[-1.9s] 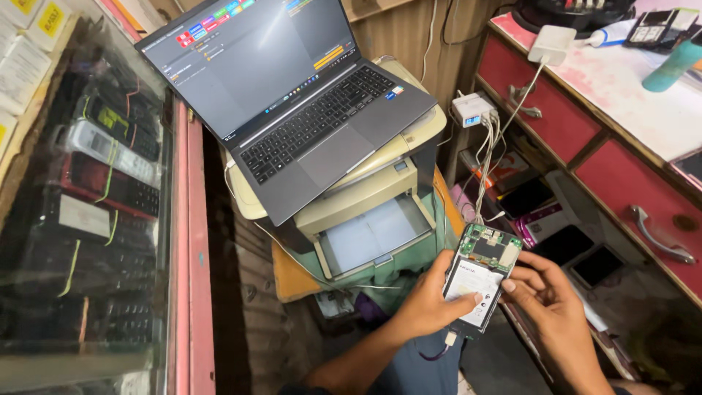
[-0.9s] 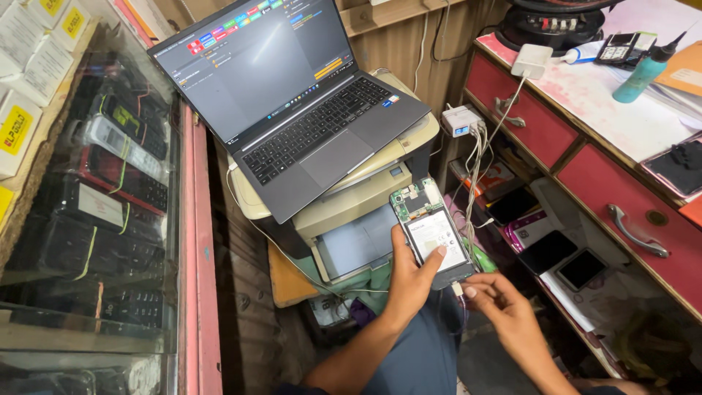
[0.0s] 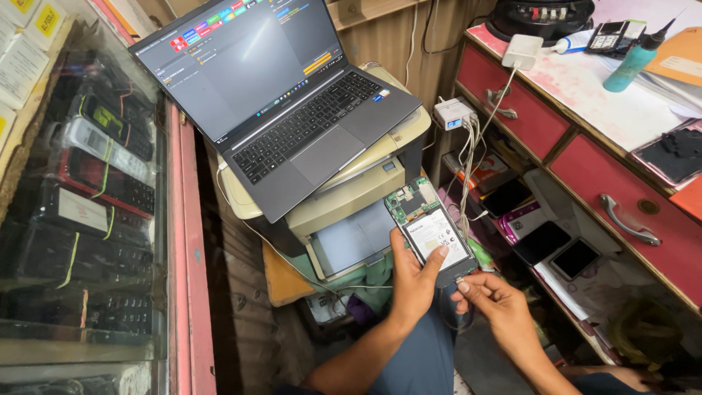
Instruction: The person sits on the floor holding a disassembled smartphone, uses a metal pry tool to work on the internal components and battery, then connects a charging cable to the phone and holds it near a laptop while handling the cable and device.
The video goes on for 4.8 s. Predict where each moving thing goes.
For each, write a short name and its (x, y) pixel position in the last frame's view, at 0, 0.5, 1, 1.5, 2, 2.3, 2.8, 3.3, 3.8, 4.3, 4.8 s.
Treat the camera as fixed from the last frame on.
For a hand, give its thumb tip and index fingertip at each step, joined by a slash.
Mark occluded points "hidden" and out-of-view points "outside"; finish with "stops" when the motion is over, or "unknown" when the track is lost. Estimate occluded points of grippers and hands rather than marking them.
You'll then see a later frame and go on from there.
disassembled black smartphone: (431, 233) (434, 230) (432, 231) (433, 232) (430, 231) (426, 234) (469, 284) (476, 290) (476, 291) (423, 226) (427, 232)
white USB charging cable: (461, 283) (461, 283) (464, 281) (466, 280) (467, 277) (515, 279) (531, 286) (530, 288) (529, 287) (468, 290) (464, 286)
left hand: (443, 247)/(422, 226) (446, 245)/(426, 221) (443, 244)/(423, 221) (444, 245)/(423, 224) (437, 241)/(412, 218) (433, 247)/(419, 219) (466, 299)/(466, 275) (473, 305)/(473, 279) (474, 308)/(473, 281) (437, 261)/(411, 214) (443, 270)/(413, 221)
right hand: (467, 288)/(459, 285) (466, 288)/(459, 285) (467, 286)/(465, 287) (470, 285)/(469, 286) (473, 287)/(468, 284) (491, 275)/(491, 270) (493, 292)/(496, 269) (493, 290)/(497, 284) (497, 291)/(499, 283) (473, 303)/(467, 292) (470, 301)/(465, 295)

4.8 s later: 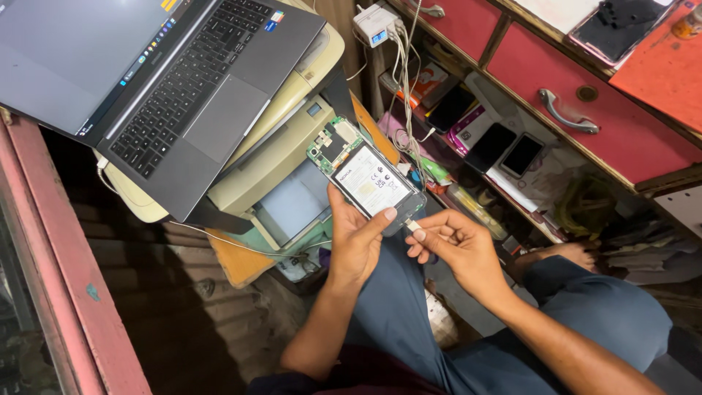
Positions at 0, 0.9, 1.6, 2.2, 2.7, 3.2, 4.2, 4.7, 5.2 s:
disassembled black smartphone: (366, 177) (371, 172) (369, 169) (371, 168) (370, 169) (371, 167) (369, 168) (366, 170) (349, 197)
white USB charging cable: (414, 226) (416, 217) (414, 214) (417, 211) (417, 212) (417, 211) (414, 214) (409, 219) (387, 247)
left hand: (390, 213)/(349, 167) (397, 206)/(357, 162) (395, 203)/(357, 162) (399, 201)/(361, 166) (398, 201)/(360, 166) (399, 201)/(361, 162) (395, 203)/(357, 159) (379, 193)/(355, 158) (320, 187)/(369, 168)
right hand: (424, 234)/(418, 229) (422, 221)/(413, 216) (422, 221)/(414, 223) (425, 219)/(416, 222) (424, 220)/(415, 223) (423, 218)/(416, 221) (421, 220)/(414, 224) (415, 226)/(411, 228) (387, 256)/(391, 255)

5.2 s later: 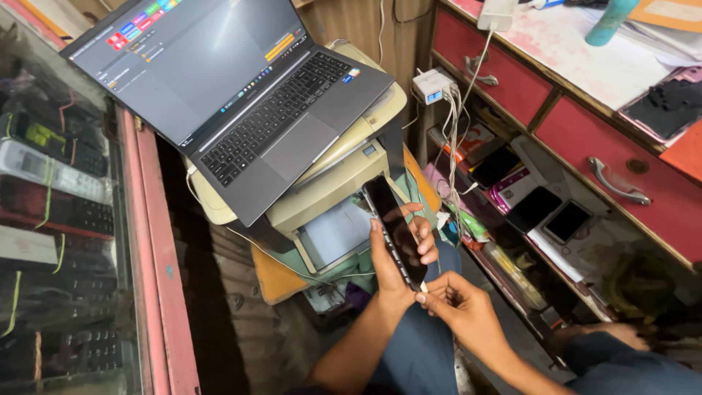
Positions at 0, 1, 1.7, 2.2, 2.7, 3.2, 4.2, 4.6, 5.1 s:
left hand: (370, 219)/(417, 209) (379, 221)/(410, 226) stops

